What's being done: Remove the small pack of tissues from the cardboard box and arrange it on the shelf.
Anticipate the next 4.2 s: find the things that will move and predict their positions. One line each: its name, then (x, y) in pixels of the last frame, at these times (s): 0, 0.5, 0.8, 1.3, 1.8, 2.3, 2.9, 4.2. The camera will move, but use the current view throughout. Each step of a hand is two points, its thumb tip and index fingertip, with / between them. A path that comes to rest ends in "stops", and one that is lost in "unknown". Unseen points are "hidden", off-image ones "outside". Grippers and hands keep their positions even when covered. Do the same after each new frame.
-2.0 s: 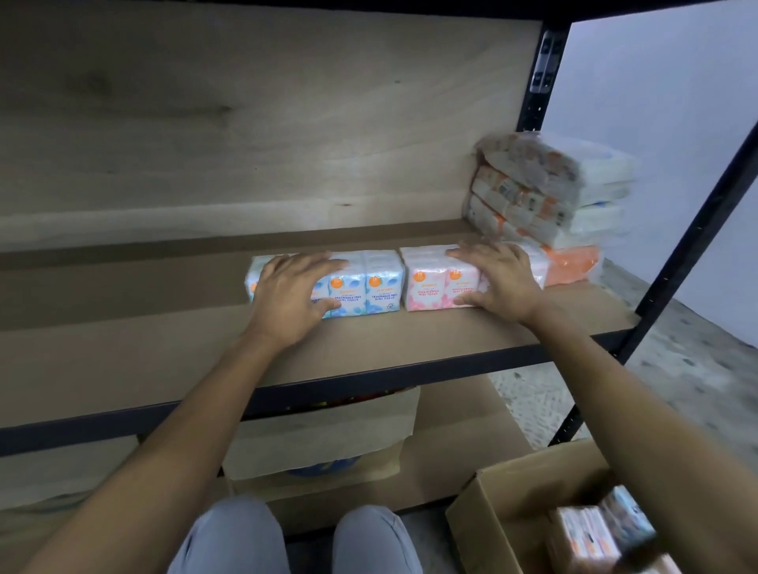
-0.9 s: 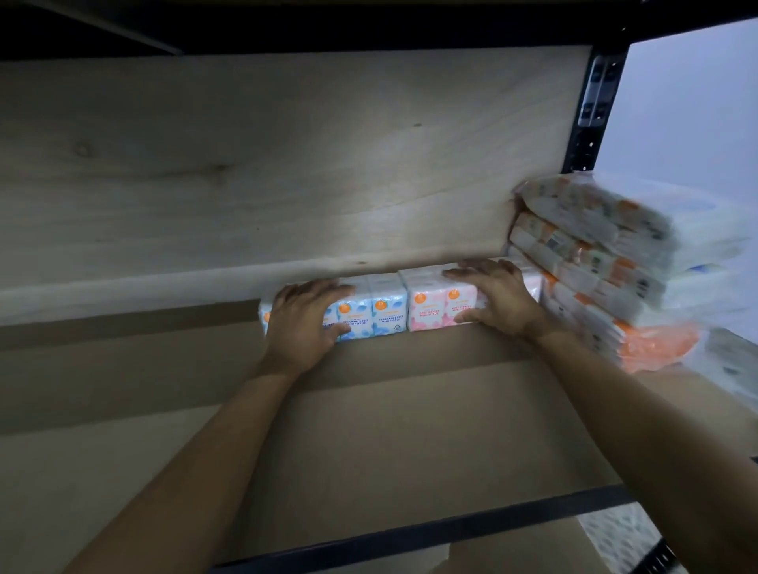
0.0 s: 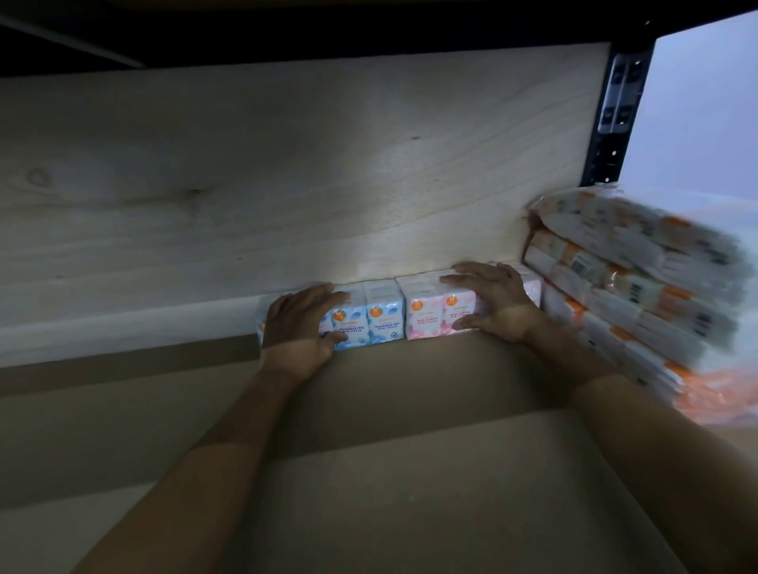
blue tissue multipack: (333, 316) (332, 317) (331, 319) (325, 329) stops
left hand: (342, 333)/(341, 290) (343, 334)/(341, 287) (344, 338)/(338, 285) (380, 397)/(369, 349) outside/(557, 478) outside outside outside
right hand: (454, 323)/(448, 275) (454, 322)/(446, 271) (451, 324)/(448, 272) (479, 393)/(486, 350) outside/(632, 510) outside outside outside

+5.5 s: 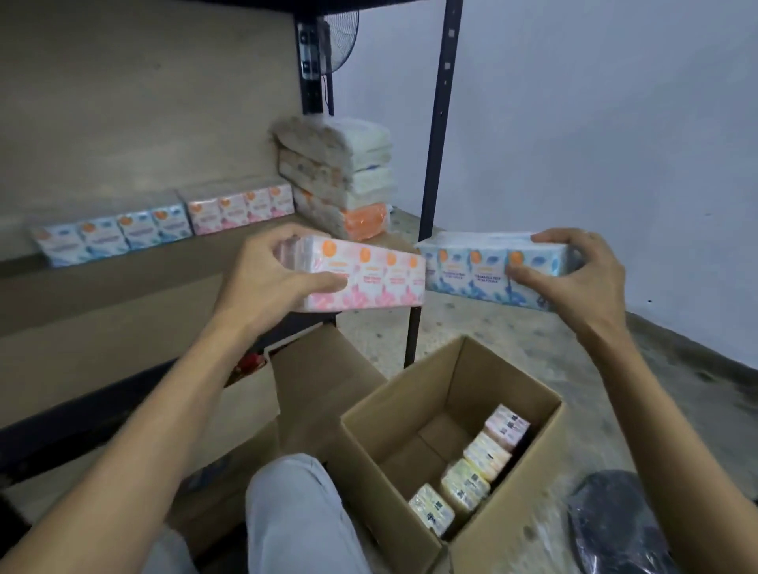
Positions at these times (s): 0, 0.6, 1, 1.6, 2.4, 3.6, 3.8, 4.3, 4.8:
pink tissue multipack: (358, 273) (131, 304) (107, 317) (110, 316) (108, 315) (136, 270) stops
blue tissue multipack: (494, 270) (310, 252) (274, 255) (268, 259) (269, 257) (261, 218) stops
left hand: (344, 284)/(331, 249) (58, 329)/(44, 275) (22, 360)/(7, 303) (37, 344)/(26, 276) (159, 279)/(143, 249) (179, 231)/(166, 214) (180, 230)/(166, 212) stops
right hand: (511, 261)/(535, 241) (341, 244)/(351, 222) (312, 255)/(314, 229) (300, 259)/(292, 222) (247, 277)/(237, 232) (244, 235)/(236, 200) (244, 233)/(234, 197) stops

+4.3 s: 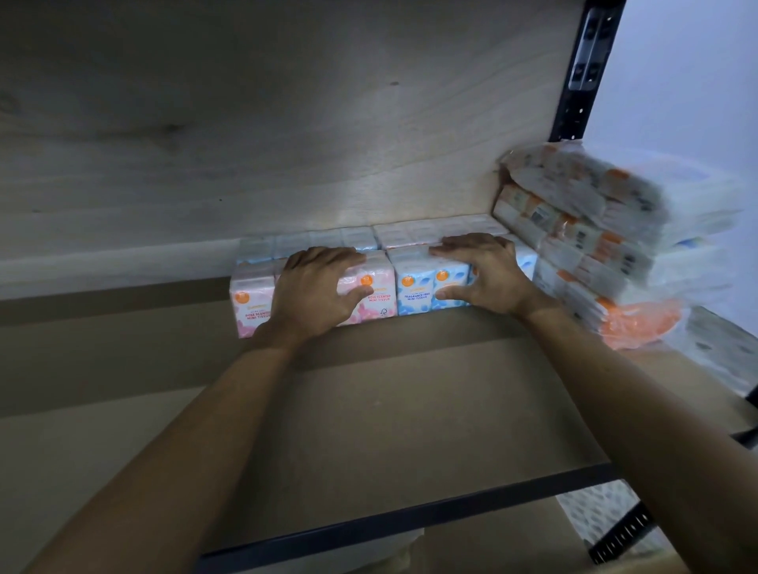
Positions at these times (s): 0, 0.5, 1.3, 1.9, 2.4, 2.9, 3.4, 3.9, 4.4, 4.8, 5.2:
pink tissue multipack: (313, 292) (314, 293) (325, 274) stops
left hand: (369, 286)/(359, 256) (371, 288)/(361, 256) (388, 327)/(386, 282) outside/(651, 493) outside outside outside outside outside outside outside
right hand: (437, 293)/(436, 246) (439, 295)/(436, 244) (480, 332)/(475, 289) outside/(675, 509) outside outside outside outside outside outside outside

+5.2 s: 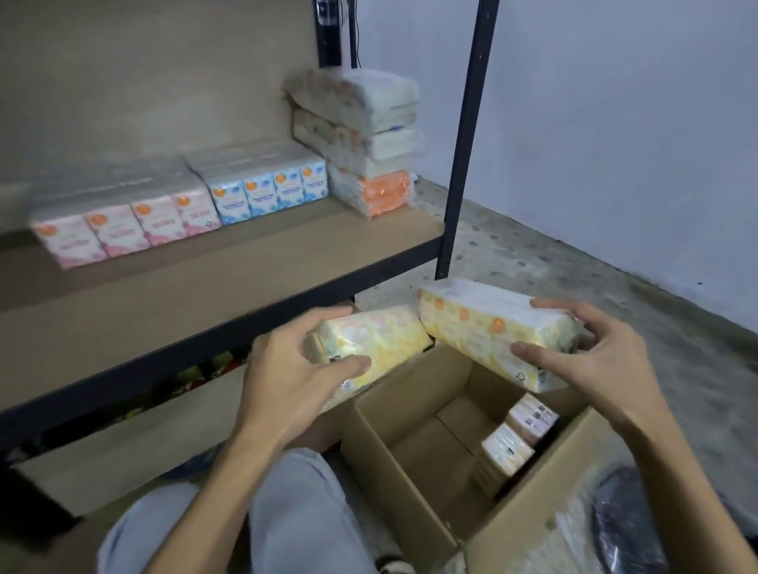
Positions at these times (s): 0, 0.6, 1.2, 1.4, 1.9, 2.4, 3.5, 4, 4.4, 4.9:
yellow tissue multipack: (367, 349) (152, 248) (117, 256) (119, 256) (120, 258) (125, 264) (97, 254) (97, 259) (73, 264) (60, 269)
yellow tissue multipack: (497, 331) (354, 223) (282, 221) (283, 223) (278, 218) (279, 222) (268, 219) stops
left hand: (367, 365)/(355, 317) (167, 307)/(119, 227) (90, 314)/(84, 252) (87, 317)/(97, 252) (105, 290)/(104, 252) (151, 242)/(130, 215) (131, 247)/(105, 217) (128, 247)/(108, 214) (102, 264)/(99, 216) (14, 307)/outside
right hand: (512, 354)/(531, 307) (409, 256)/(424, 215) (339, 250)/(336, 210) (341, 250)/(333, 208) (343, 243)/(327, 205) (258, 222)/(264, 169) (273, 248)/(257, 190) stops

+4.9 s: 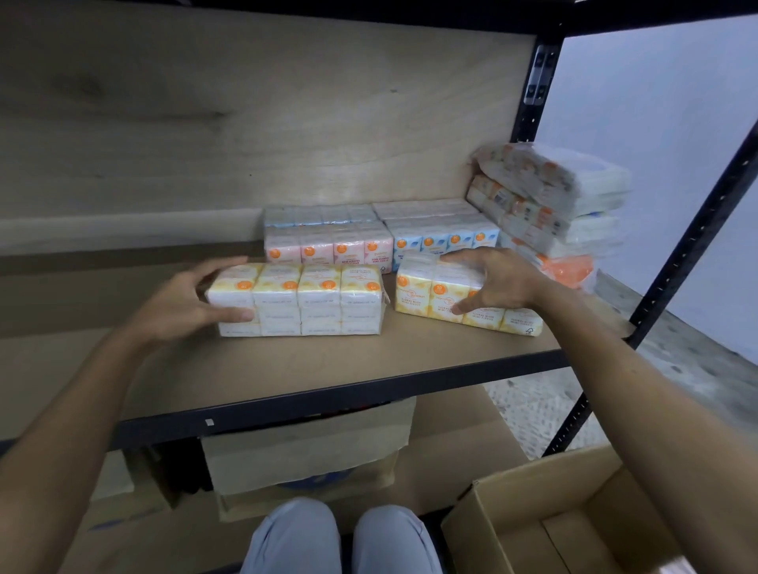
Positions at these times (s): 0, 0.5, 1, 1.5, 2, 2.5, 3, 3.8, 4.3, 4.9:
yellow tissue multipack: (296, 299) (269, 256) (274, 268) (306, 296) (297, 314) (298, 304) (321, 287) (319, 282) (321, 278) (328, 261)
yellow tissue multipack: (468, 296) (467, 295) (468, 294) (466, 295) (464, 294) (469, 290) (463, 275) (456, 268) (458, 263) (454, 260)
left hand: (259, 322)/(254, 261) (219, 248)/(216, 185) (303, 214)/(327, 185) (365, 257)/(382, 241) (364, 272)/(379, 257) (340, 302)/(349, 262) (358, 283)/(371, 248) (361, 278)/(373, 244) (370, 279)/(382, 242) (565, 401)/(578, 371)
right hand: (452, 308)/(444, 251) (450, 309)/(444, 251) (451, 309)/(444, 251) (454, 309)/(443, 254) (451, 308)/(442, 251) (449, 305)/(448, 256) (456, 288)/(448, 244) (450, 279)/(442, 236) (462, 284)/(460, 246) (588, 407)/(588, 380)

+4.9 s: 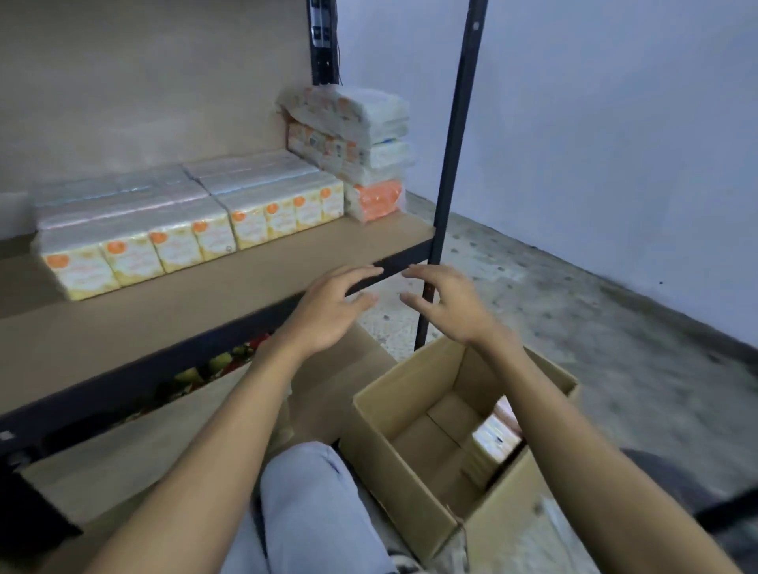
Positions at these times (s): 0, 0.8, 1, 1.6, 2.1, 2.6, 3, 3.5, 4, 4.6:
yellow tissue multipack: (491, 445) (491, 445) (499, 440) (491, 455) (460, 450) (436, 388) (400, 317) (200, 277) (123, 280) (123, 284)
pink tissue multipack: (507, 414) (519, 399) (513, 400) (504, 411) (500, 411) (520, 356) (549, 296) (406, 221) (296, 211) (289, 224)
left hand: (378, 290)/(386, 265) (490, 409)/(483, 395) (499, 426)/(487, 405) (510, 435)/(485, 434) (472, 436)/(456, 422) (446, 381)/(436, 361) (405, 312)/(398, 280) (127, 301)/(133, 240) (56, 318)/(51, 264) (69, 333)/(50, 276)
right hand: (402, 292)/(402, 274) (500, 394)/(504, 377) (494, 403)/(497, 387) (501, 425)/(501, 400) (501, 412)/(502, 390) (520, 361)/(529, 337) (531, 291)/(549, 259) (458, 215)/(462, 179) (368, 209)/(365, 179) (344, 230)/(341, 195)

